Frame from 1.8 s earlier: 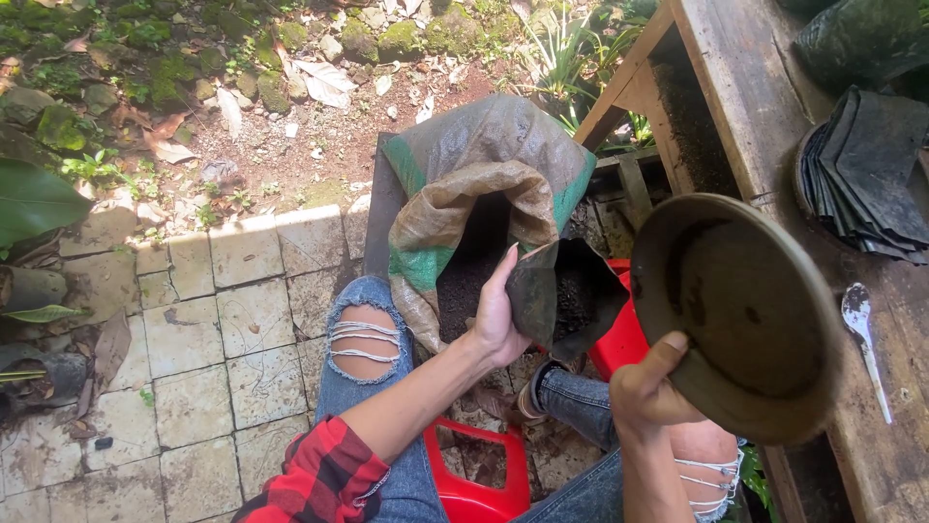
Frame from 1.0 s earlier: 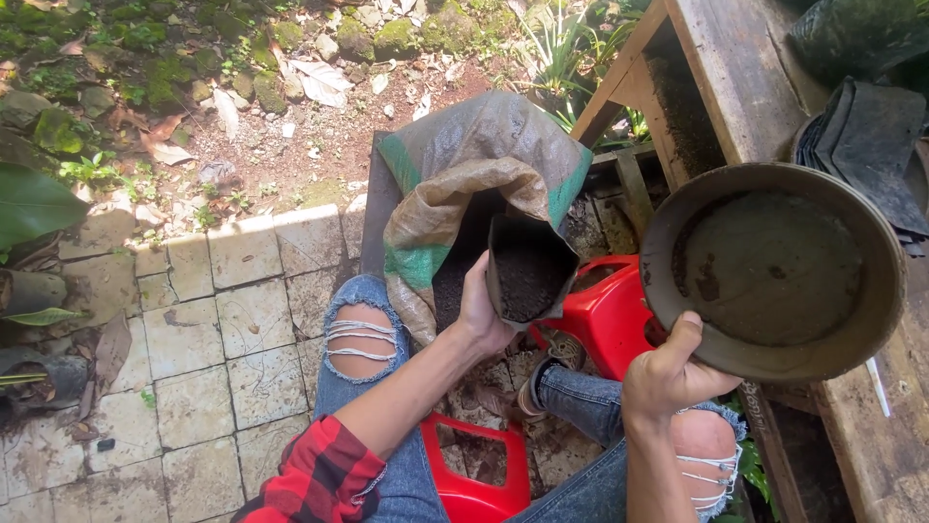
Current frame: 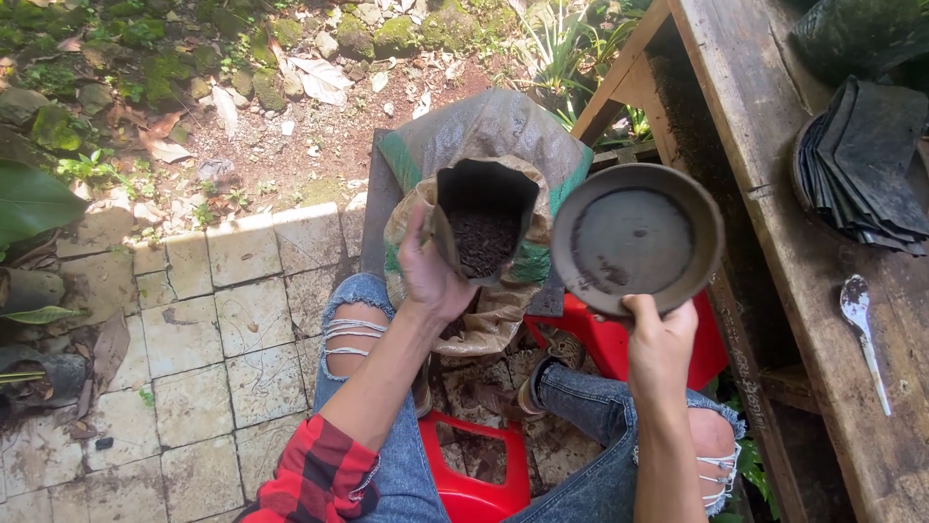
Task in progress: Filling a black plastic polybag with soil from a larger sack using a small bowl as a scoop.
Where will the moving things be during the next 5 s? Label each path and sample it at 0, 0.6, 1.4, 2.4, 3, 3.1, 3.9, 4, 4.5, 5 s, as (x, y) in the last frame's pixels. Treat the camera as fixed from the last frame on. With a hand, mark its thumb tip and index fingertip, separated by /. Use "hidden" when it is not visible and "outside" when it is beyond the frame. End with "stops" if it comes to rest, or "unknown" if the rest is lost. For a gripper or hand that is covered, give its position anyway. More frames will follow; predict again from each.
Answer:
black plastic polybag: (485, 219) (449, 218) (445, 217) (456, 220) (434, 204) (465, 215) (542, 256) (545, 259) (550, 267) (549, 267)
shallow round brown bowl: (637, 241) (512, 256) hidden (488, 290) (630, 248) (648, 246) (726, 238) (736, 241) (718, 250) (675, 257)
left hand: (411, 194)/(470, 178) (373, 192)/(425, 167) (364, 197)/(407, 157) (370, 198)/(419, 158) (369, 189)/(424, 155) (393, 188)/(447, 154) (489, 222)/(513, 198) (496, 228)/(518, 203) (497, 231)/(526, 216) (497, 236)/(525, 221)
right hand: (628, 298)/(638, 274) (518, 299)/(532, 262) (474, 252)/(491, 231) (512, 289)/(504, 279) (635, 305)/(638, 288) (655, 306)/(662, 291) (689, 297)/(718, 283) (690, 297)/(727, 286) (656, 305)/(709, 298) (643, 314)/(664, 305)

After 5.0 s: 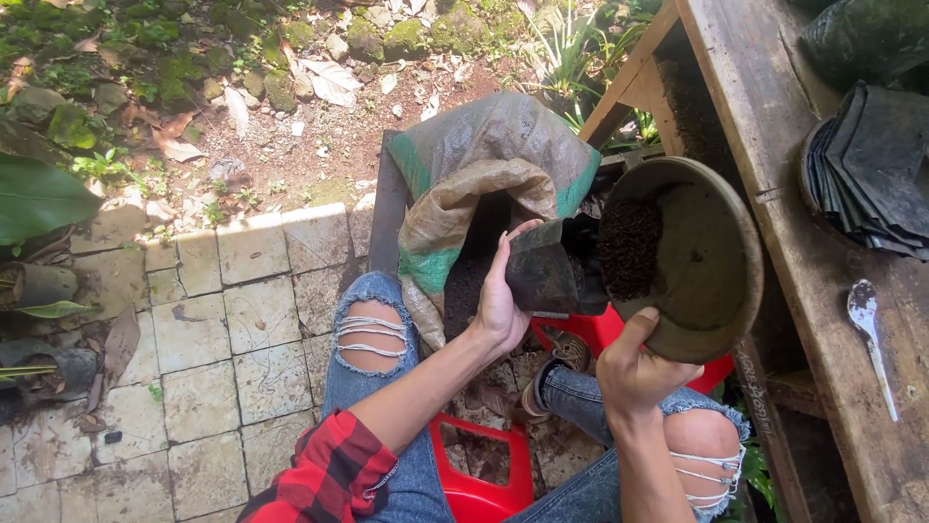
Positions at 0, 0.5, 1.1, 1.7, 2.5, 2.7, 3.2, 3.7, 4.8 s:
black plastic polybag: (555, 267) (558, 269) (571, 285) (522, 245) (457, 222) (458, 223) (467, 224) (463, 225) (492, 228)
shallow round brown bowl: (681, 259) (643, 263) (739, 282) (781, 267) (540, 267) (517, 269) hidden hidden (687, 232)
left hand: (503, 236)/(531, 221) (504, 236)/(534, 221) (517, 236)/(547, 224) (505, 226)/(527, 245) (396, 187)/(428, 161) (397, 188)/(424, 159) (395, 189)/(424, 162) (395, 190)/(422, 163) (429, 191)/(463, 164)
right hand: (648, 314)/(669, 305) (646, 308)/(677, 301) (692, 313)/(735, 314) (706, 305)/(752, 311) (564, 308)/(562, 282) (522, 303)/(526, 276) (486, 279)/(498, 267) (481, 294)/(478, 284) (672, 294)/(683, 278)

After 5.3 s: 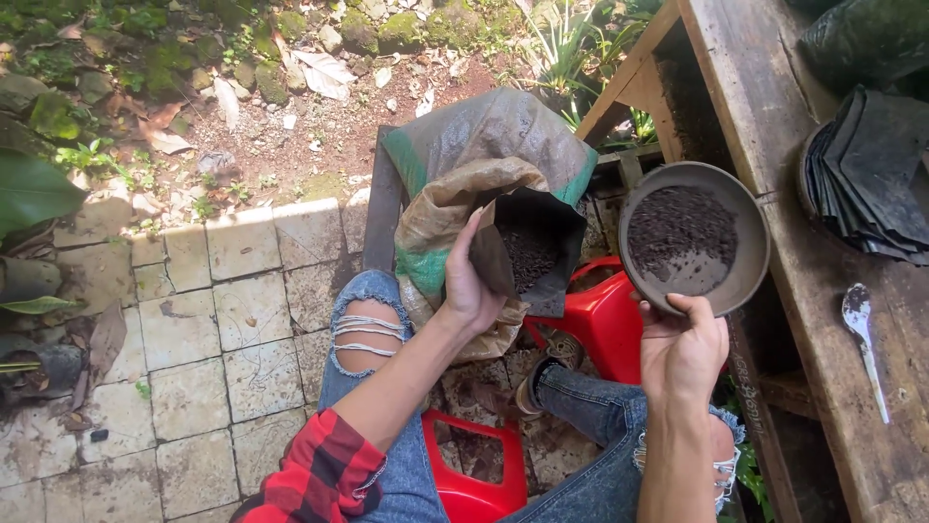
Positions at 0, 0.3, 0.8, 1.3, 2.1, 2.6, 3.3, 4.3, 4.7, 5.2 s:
black plastic polybag: (528, 244) (542, 248) (558, 269) (552, 269) (556, 271) (551, 265) (509, 239) (449, 233) stops
shallow round brown bowl: (694, 241) (726, 244) (742, 249) (689, 254) (630, 273) (737, 306) (760, 255) (493, 268) stops
left hand: (478, 210)/(501, 199) (494, 220)/(514, 215) (500, 234)/(525, 221) (499, 239)/(533, 230) (500, 240)/(536, 231) (512, 239)/(555, 242) (485, 228)/(531, 226) (397, 202)/(461, 161) (390, 206)/(446, 163) (394, 199)/(445, 162)
right hand: (671, 297)/(682, 291) (690, 298)/(707, 287) (687, 301)/(720, 289) (654, 309)/(637, 326) (635, 313)/(663, 299) (688, 327)/(728, 322) (695, 306)/(725, 306) (490, 294)/(503, 265) (473, 296)/(484, 289) (479, 286)/(471, 283)

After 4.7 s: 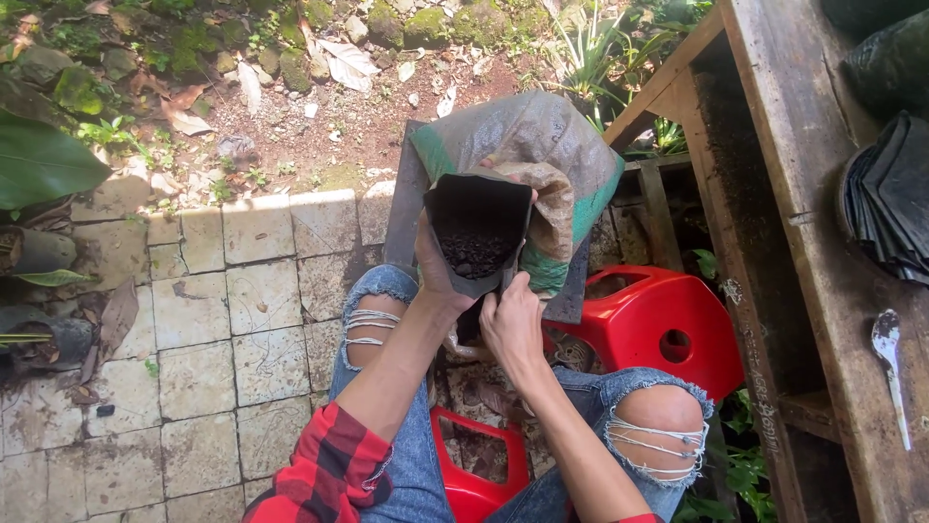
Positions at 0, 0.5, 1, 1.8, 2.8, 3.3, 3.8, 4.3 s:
black plastic polybag: (478, 231) (481, 231) (448, 220) (547, 253) (571, 267) (575, 271) (579, 275) (557, 264)
shallow round brown bowl: (508, 276) (513, 272) (563, 280) (732, 252) (723, 266) (682, 272) (664, 284) (795, 295)
left hand: (428, 202)/(485, 163) (432, 195)/(484, 162) (400, 183)/(464, 149) (501, 209)/(537, 202) (528, 239)/(553, 239) (527, 239)/(559, 237) (526, 240)/(558, 225) (529, 235)/(580, 240)
right hand: (496, 297)/(507, 290) (506, 287)/(497, 284) (587, 319)/(574, 305) (696, 308)/(708, 293) (675, 318)/(664, 326) (666, 318)/(686, 301) (668, 315)/(702, 304) (723, 327)/(770, 325)

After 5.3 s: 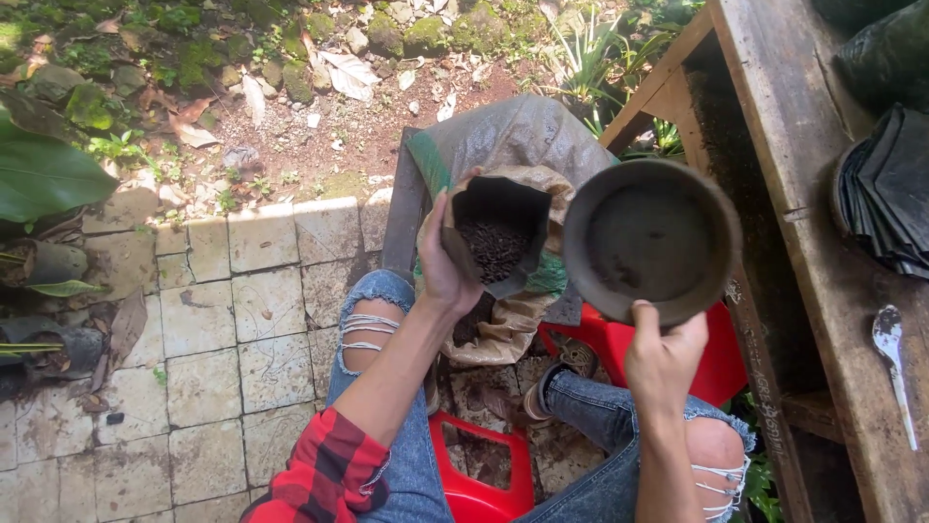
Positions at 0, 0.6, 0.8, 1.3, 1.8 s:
black plastic polybag: (495, 234) (477, 232) (477, 233) (479, 233) (471, 228)
shallow round brown bowl: (650, 243) (510, 294) (498, 299) (470, 312) (515, 280)
left hand: (436, 193)/(474, 168) (414, 193)/(448, 159) stops
right hand: (644, 305)/(653, 284) (513, 305)/(525, 285) (491, 294)/(499, 299) (489, 299)/(482, 292) (535, 299)/(526, 292)

